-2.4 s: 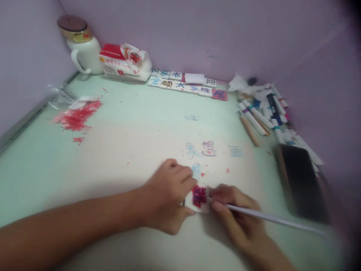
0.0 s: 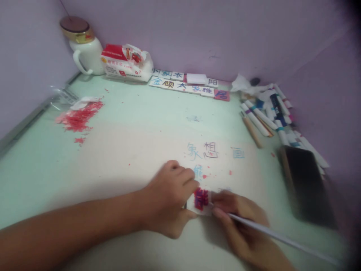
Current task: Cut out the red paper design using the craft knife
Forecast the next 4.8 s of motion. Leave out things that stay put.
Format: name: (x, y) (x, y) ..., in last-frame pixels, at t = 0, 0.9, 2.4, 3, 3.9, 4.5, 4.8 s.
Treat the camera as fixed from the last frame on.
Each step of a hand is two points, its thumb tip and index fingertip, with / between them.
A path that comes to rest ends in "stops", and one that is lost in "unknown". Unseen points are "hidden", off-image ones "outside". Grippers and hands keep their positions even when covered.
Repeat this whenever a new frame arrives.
silver craft knife: (273, 234) (271, 223) (272, 229) (272, 230) (266, 235) (259, 240) (260, 240)
left hand: (193, 211)/(199, 194) (194, 210)/(199, 194) (194, 212)/(196, 195) (193, 211)/(194, 196) stops
right hand: (217, 208)/(216, 218) (217, 204)/(218, 214) (219, 202)/(220, 215) (220, 203)/(221, 216) (216, 203)/(216, 217) (220, 210)/(222, 224) (215, 208)/(215, 221)

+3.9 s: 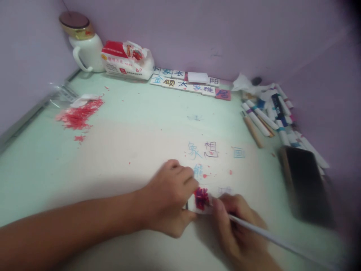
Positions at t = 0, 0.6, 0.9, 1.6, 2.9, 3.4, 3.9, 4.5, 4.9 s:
silver craft knife: (266, 235) (260, 240) (260, 240) (253, 236) (280, 201) (263, 201) (269, 216) (264, 223) (261, 223)
left hand: (192, 210)/(195, 194) (192, 208)/(193, 196) (191, 208)/(193, 195) (190, 207)/(191, 197) (207, 218)/(199, 188) (198, 207)/(202, 189) (196, 205)/(195, 191) (194, 203)/(190, 195) (194, 203)/(190, 196)
right hand: (216, 203)/(216, 217) (220, 209)/(222, 223) (215, 208)/(215, 220) (211, 204)/(213, 218) (243, 182)/(242, 200) (229, 189)/(226, 202) (222, 195)/(220, 209) (217, 198)/(214, 209) (214, 198)/(212, 208)

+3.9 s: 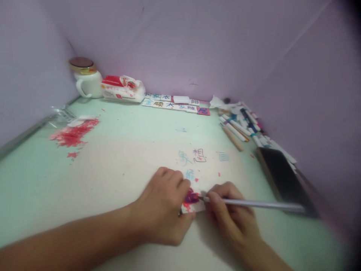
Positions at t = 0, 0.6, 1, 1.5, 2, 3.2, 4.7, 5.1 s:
silver craft knife: (252, 203) (249, 210) (247, 211) (247, 222) (249, 220) (251, 225) (261, 234) (264, 227)
left hand: (191, 210)/(189, 196) (189, 209)/(184, 201) (189, 209)/(184, 201) (189, 209)/(185, 202) (188, 209)/(184, 203) (189, 212)/(188, 198) (190, 213)/(191, 195) (193, 217)/(191, 197)
right hand: (212, 192)/(213, 208) (208, 196)/(207, 208) (205, 197)/(205, 208) (204, 200)/(206, 212) (205, 197)/(211, 216) (210, 204)/(210, 217) (225, 203)/(225, 218) (215, 203)/(214, 218)

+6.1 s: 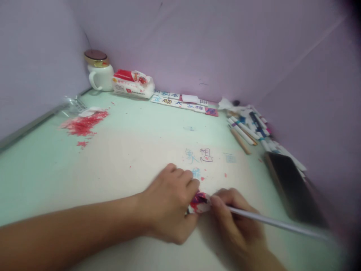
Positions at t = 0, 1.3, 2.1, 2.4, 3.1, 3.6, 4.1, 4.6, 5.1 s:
silver craft knife: (265, 220) (265, 230) (268, 225) (269, 220) (264, 217) (268, 217) (262, 214) (258, 215) (258, 217)
right hand: (214, 198)/(215, 213) (213, 199)/(221, 222) (216, 199)/(219, 217) (216, 198)/(218, 214) (211, 195)/(214, 210) (216, 195)/(217, 211) (212, 195)/(213, 210) (210, 194)/(217, 213) (211, 196)/(219, 217)

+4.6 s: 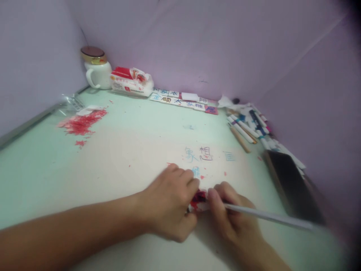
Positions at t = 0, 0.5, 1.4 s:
silver craft knife: (258, 213) (258, 216) (230, 217)
left hand: (193, 210)/(193, 199) (193, 210)/(195, 198) (171, 151)/(177, 150)
right hand: (210, 193)/(217, 211) (211, 195)/(219, 215) (201, 217)/(205, 186)

